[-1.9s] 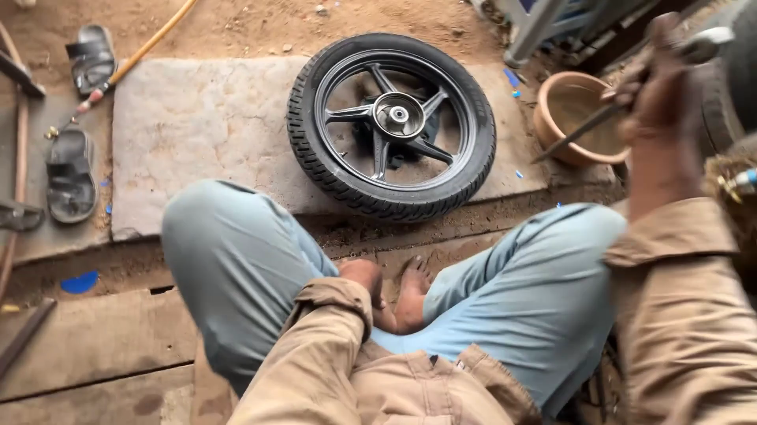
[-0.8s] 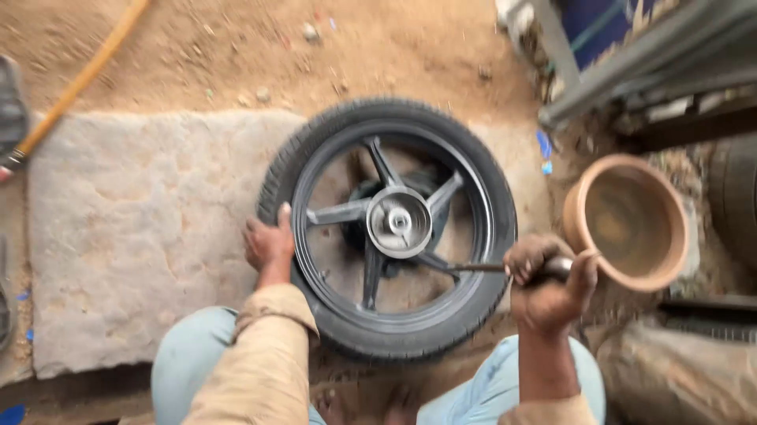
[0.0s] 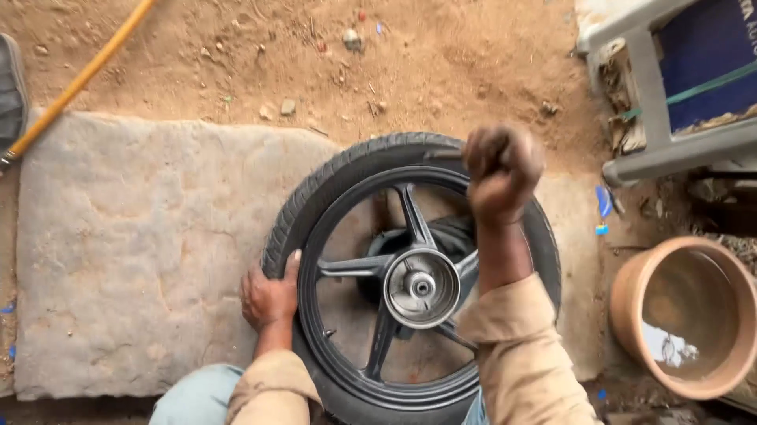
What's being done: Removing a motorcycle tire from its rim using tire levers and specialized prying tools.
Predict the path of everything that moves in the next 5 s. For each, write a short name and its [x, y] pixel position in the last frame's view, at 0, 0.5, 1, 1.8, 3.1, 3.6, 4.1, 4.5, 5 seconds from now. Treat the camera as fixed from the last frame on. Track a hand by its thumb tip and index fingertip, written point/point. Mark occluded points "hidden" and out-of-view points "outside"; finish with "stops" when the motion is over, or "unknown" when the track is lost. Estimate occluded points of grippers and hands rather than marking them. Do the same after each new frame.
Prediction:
steel tire lever with hooked end: [491, 155] [462, 145] [448, 118] [412, 78] [573, 100] [576, 118] [541, 143] [608, 149] [672, 323]
left hand: [300, 256]/[259, 263] [300, 257]/[257, 267] [297, 258]/[257, 267] [302, 260]/[261, 273] [307, 259]/[266, 274] [299, 264]/[261, 279] [294, 265]/[255, 278] [299, 260]/[261, 275] [291, 258]/[251, 281]
right hand: [494, 150]/[488, 158] [521, 125]/[476, 159] [536, 70]/[475, 106] [424, 5]/[424, 5] [634, 27]/[609, 58] [624, 50]/[621, 53] [560, 86]/[556, 97] [657, 105]/[639, 143] [745, 318]/[694, 321]

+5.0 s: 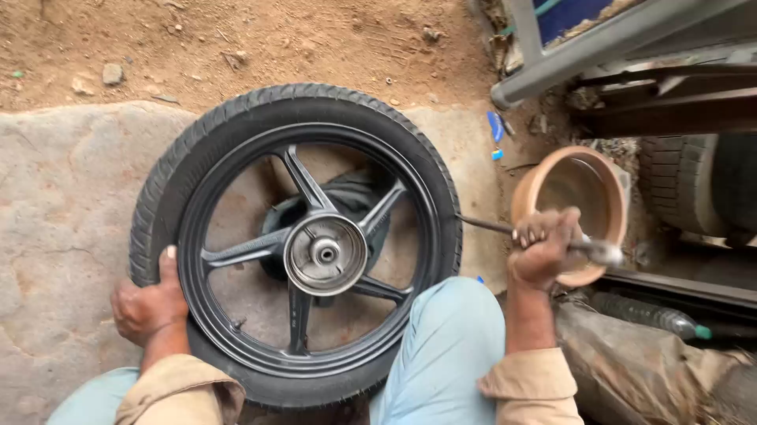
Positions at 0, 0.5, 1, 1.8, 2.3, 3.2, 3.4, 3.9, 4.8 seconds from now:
motorcycle wheel with black tire: [317, 251] [326, 258] [325, 286] stops
steel tire lever with hooked end: [538, 237] [537, 269] [564, 393] outside outside outside outside outside outside
left hand: [177, 249]/[138, 282] [183, 251]/[139, 274] [177, 291]/[123, 304] [340, 388]/[298, 347] [338, 383]/[299, 345] [326, 370]/[285, 340] [324, 376]/[287, 347] [319, 391]/[312, 358] [341, 401]/[315, 376]
right hand: [589, 221]/[555, 231] [569, 253]/[546, 267] [582, 372]/[553, 378] outside outside outside outside outside outside

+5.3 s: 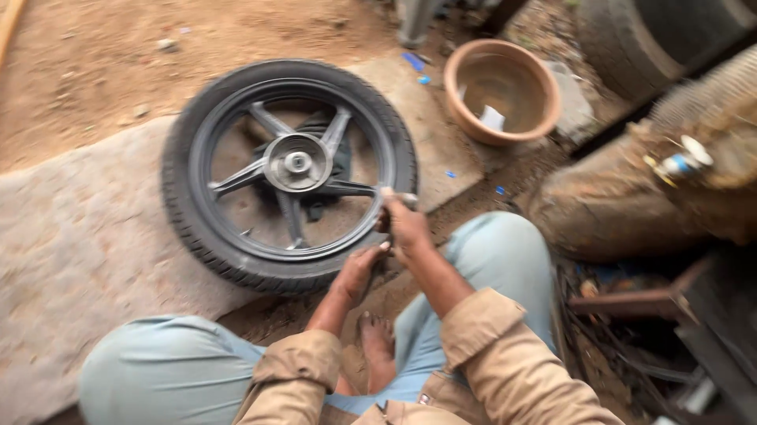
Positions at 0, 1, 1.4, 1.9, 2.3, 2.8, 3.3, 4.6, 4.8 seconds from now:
steel tire lever with hooked end: [388, 230] [308, 261] [283, 272] [317, 258] [320, 247] [304, 255] [330, 226] [381, 190] [378, 193]
steel tire lever with loop handle: hidden hidden [541, 269] [543, 128] [343, 227] [260, 240] [210, 247] [199, 291] [234, 300]
left hand: [382, 244]/[394, 254] [317, 245]/[317, 253] [291, 243]/[298, 260] [321, 220]/[330, 235] [287, 206]/[306, 215] [246, 227]/[273, 217] [202, 231]/[227, 221] [196, 271]/[209, 274] [221, 283]/[237, 288]
right hand: [390, 190]/[391, 206] [543, 279]/[553, 278] [539, 272]/[549, 274] [550, 145]/[544, 145] [358, 236]/[355, 240] [318, 250]/[331, 253] [330, 258]/[340, 259] [361, 179]/[360, 194] [364, 173]/[366, 185]

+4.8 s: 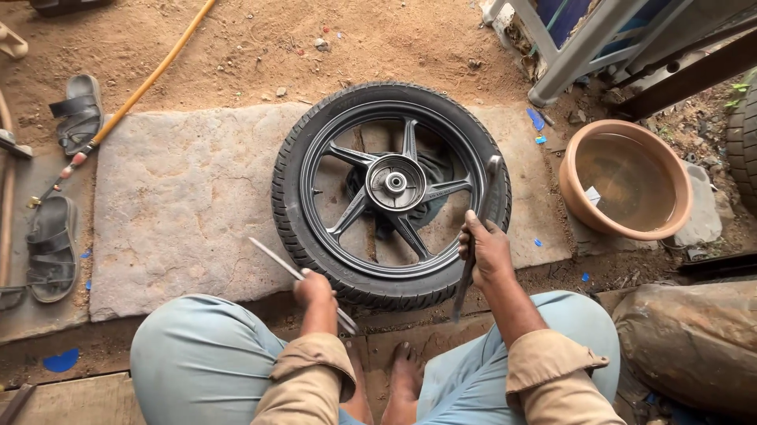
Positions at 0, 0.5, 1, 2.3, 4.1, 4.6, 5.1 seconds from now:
motorcycle wheel with black tire: [394, 187] [395, 189] [409, 199] stops
steel tire lever with hooked end: [475, 236] [452, 245] [453, 225] [555, 254] [617, 237] [656, 221] [547, 191]
steel tire lever with loop handle: [305, 284] [284, 257] [348, 241] [539, 254] [608, 243] [648, 217] [533, 208]
left hand: [301, 265]/[311, 275] [290, 241]/[287, 242] [353, 235]/[349, 232] [527, 296]/[526, 263] unknown
right hand: [469, 213]/[465, 225] [447, 223]/[448, 242] [461, 241]/[446, 220] [532, 242]/[529, 243] [623, 217]/[623, 217] [653, 204]/[649, 200] [538, 185]/[537, 185]

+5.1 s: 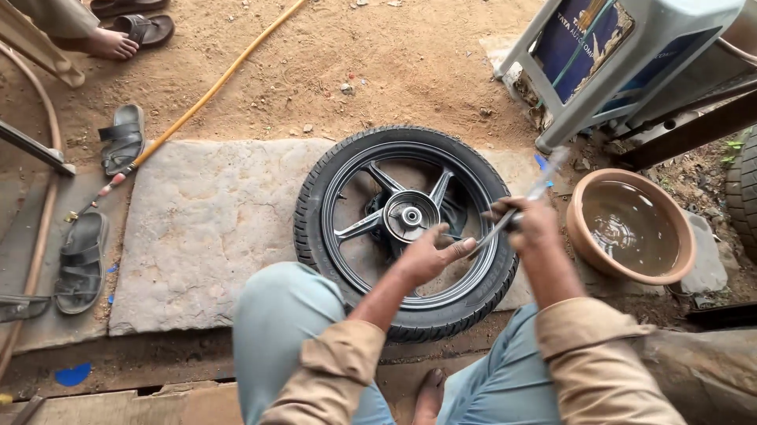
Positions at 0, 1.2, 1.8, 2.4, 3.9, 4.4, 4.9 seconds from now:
steel tire lever with hooked end: [523, 203] hidden [518, 178] [517, 175] [461, 212] [461, 234] [461, 234]
steel tire lever with loop handle: [509, 217] [375, 192] [369, 203] [388, 175] [395, 180] [382, 180] [348, 223]
left hand: [465, 250]/[436, 230] [390, 216]/[382, 224] [382, 221]/[369, 212] [396, 200]/[390, 194] [399, 208]/[391, 200] [391, 206]/[383, 197] [362, 250]/[350, 244]
right hand: [515, 198]/[514, 198] [485, 199]/[482, 212] [511, 199]/[500, 213] [524, 178]/[503, 192] [456, 212]/[467, 221] [524, 183]/[527, 185] [512, 180]/[516, 170]

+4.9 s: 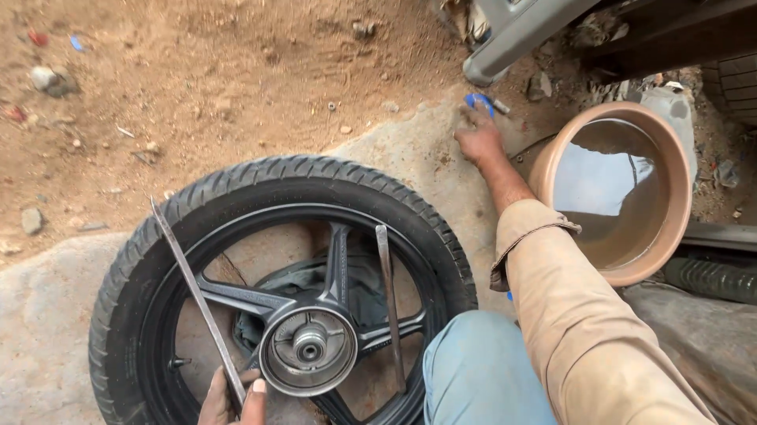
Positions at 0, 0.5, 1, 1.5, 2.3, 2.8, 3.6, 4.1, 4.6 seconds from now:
steel tire lever with loop handle: [215, 331] [218, 346] [225, 416] outside outside [311, 379] outside outside outside
blue plastic piece: [479, 104] [520, 134] [486, 207] [364, 304] outside [147, 371] [192, 290] [203, 287] [207, 282]
left hand: [258, 384]/[235, 364] [255, 391]/[231, 368] outside outside outside [125, 414]/[138, 406] [147, 327]/[144, 320] [151, 324]/[151, 320] [155, 325]/[160, 321]
right hand: [457, 137]/[460, 110] [527, 141]/[528, 124] [494, 227]/[493, 213] [378, 337]/[372, 320] outside [296, 388]/[275, 379] outside outside outside

